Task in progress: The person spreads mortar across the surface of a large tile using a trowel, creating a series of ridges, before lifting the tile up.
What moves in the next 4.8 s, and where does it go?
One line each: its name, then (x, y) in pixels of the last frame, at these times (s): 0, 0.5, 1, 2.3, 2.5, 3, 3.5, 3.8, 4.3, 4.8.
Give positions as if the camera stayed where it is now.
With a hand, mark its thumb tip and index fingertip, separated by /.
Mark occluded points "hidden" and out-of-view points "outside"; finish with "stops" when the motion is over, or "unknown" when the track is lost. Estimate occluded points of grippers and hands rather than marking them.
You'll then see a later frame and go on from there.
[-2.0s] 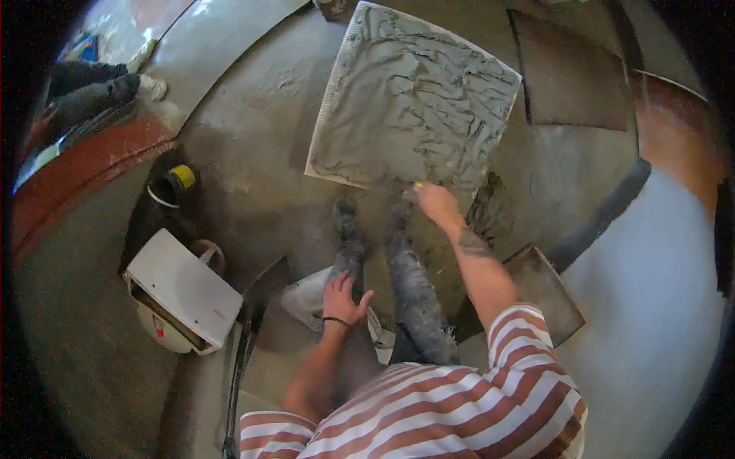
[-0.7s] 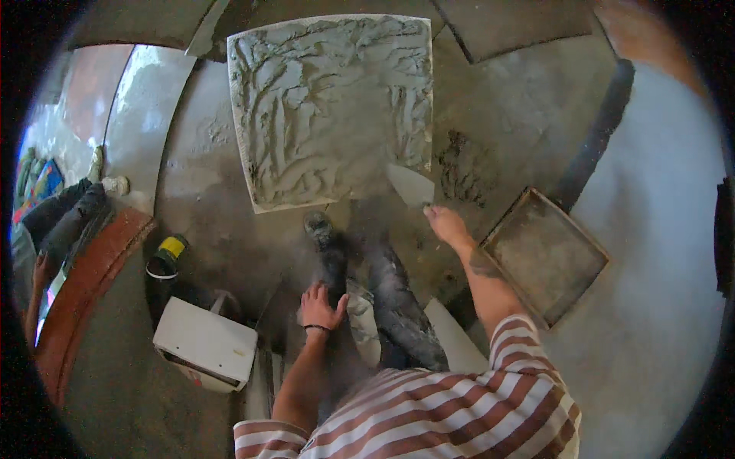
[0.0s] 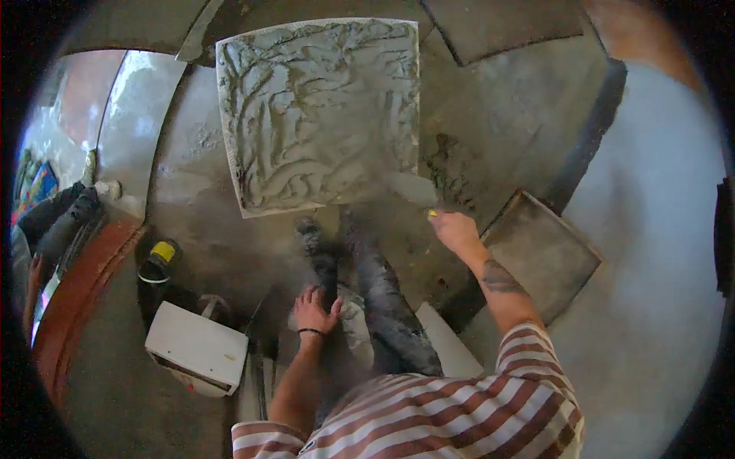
trowel with blue and yellow handle: (420, 197) (429, 167) (434, 130) (367, 125) (313, 132) (335, 80) (331, 74) (308, 56) (256, 78) (250, 71)
left hand: (337, 298)/(318, 286) (339, 299)/(320, 286) (342, 297)/(321, 286) (346, 299)/(327, 290) (346, 302)/(327, 293) (349, 300)/(329, 292) (350, 301)/(331, 292) (353, 299)/(334, 291) stops
right hand: (433, 214)/(440, 212) (453, 169)/(459, 169) (458, 134)/(464, 132) (364, 122)/(352, 135) (321, 123)/(314, 136) (344, 95)/(355, 93) (341, 86)/(352, 83) (311, 65)/(318, 73) (265, 74)/(263, 86) (252, 70)/(254, 82)

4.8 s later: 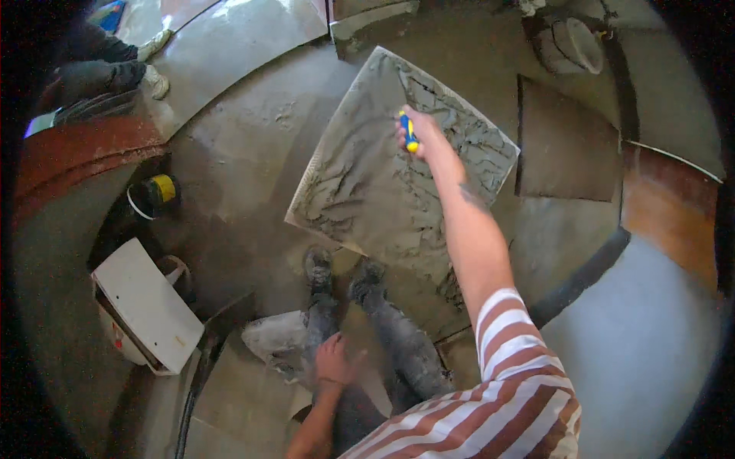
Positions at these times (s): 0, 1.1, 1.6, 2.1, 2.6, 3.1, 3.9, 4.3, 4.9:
trowel with blue and yellow handle: (402, 102) (396, 142) (386, 135) (353, 192) (351, 225) (402, 184) (415, 149) (450, 144) (451, 133)
left hand: (364, 350)/(345, 337) (364, 351)/(345, 337) (366, 351)/(348, 336) (354, 355)/(337, 339) (349, 355)/(332, 338) (348, 354)/(333, 337) (348, 346)/(330, 329) (356, 346)/(339, 331) (354, 347)/(336, 331)
right hand: (404, 103)/(397, 114) (388, 156)/(392, 161) (388, 151)/(392, 160) (359, 190)/(360, 201) (354, 230)/(352, 242) (379, 204)/(380, 216) (427, 170)/(432, 173) (457, 159)/(461, 163) (450, 148)/(452, 157)

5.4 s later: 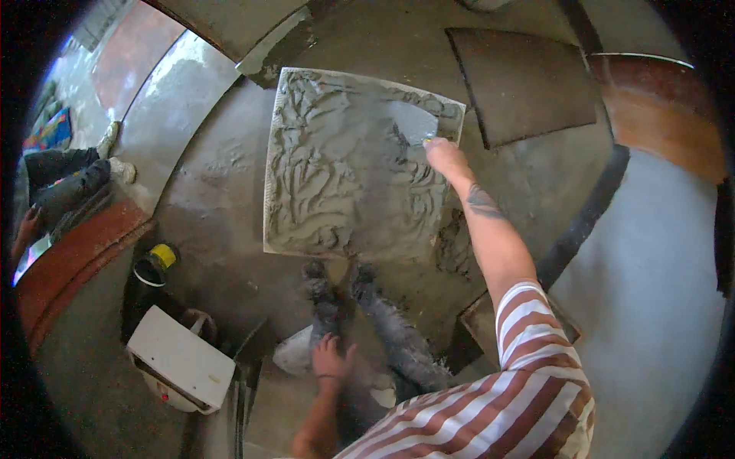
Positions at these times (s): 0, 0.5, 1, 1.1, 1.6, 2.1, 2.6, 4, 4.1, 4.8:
trowel with blue and yellow handle: (420, 129) (443, 140) (457, 146) (470, 143) (406, 149) (454, 186) (430, 230) (332, 287) (332, 285) (321, 264)
left hand: (354, 345)/(335, 336) (349, 346)/(330, 336) (348, 347)/(330, 336) (350, 345)/(331, 335) (350, 345)/(332, 334) (350, 347)/(331, 337) (347, 348)/(328, 336) (335, 361)/(322, 347) stops
right hand: (424, 140)/(427, 143) (449, 149)/(452, 153) (465, 154)/(467, 162) (471, 152)/(473, 162) (420, 167)/(423, 167) (461, 193)/(458, 196) (441, 242)/(441, 246) (336, 293)/(330, 300) (333, 292)/(327, 300) (330, 267)/(323, 278)

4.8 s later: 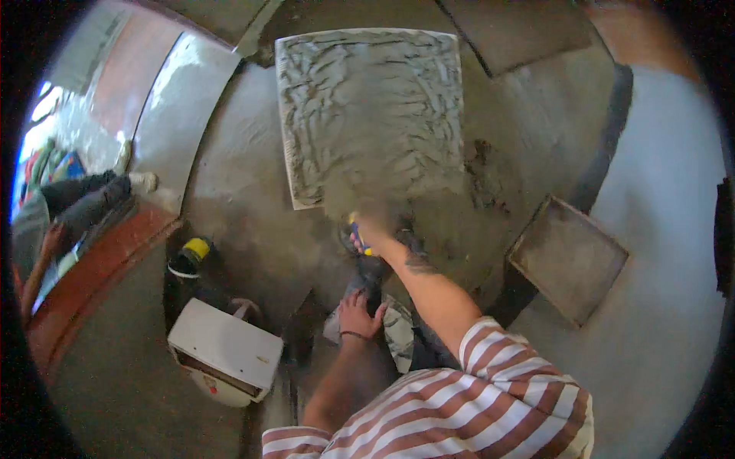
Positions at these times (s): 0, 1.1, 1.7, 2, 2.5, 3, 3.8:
large square tile covered in mortar: (372, 114) (372, 114) (367, 117) (351, 118) (357, 169) (334, 263) (291, 211)
trowel with blue and yellow handle: (347, 209) (433, 228) (433, 228) (433, 228) hidden hidden hidden
left hand: (382, 304)/(365, 291) (251, 193)/(255, 198) (260, 133)/(269, 142) (253, 138)/(263, 147) (254, 239)/(268, 246) (282, 380)/(298, 358) (183, 277)/(206, 275)
right hand: (355, 208)/(351, 222) (468, 172)/(466, 178) (476, 129)/(461, 138) (465, 121)/(454, 129) (499, 120)/(484, 144) (367, 24)/(385, 66) (466, 34)/(428, 76)

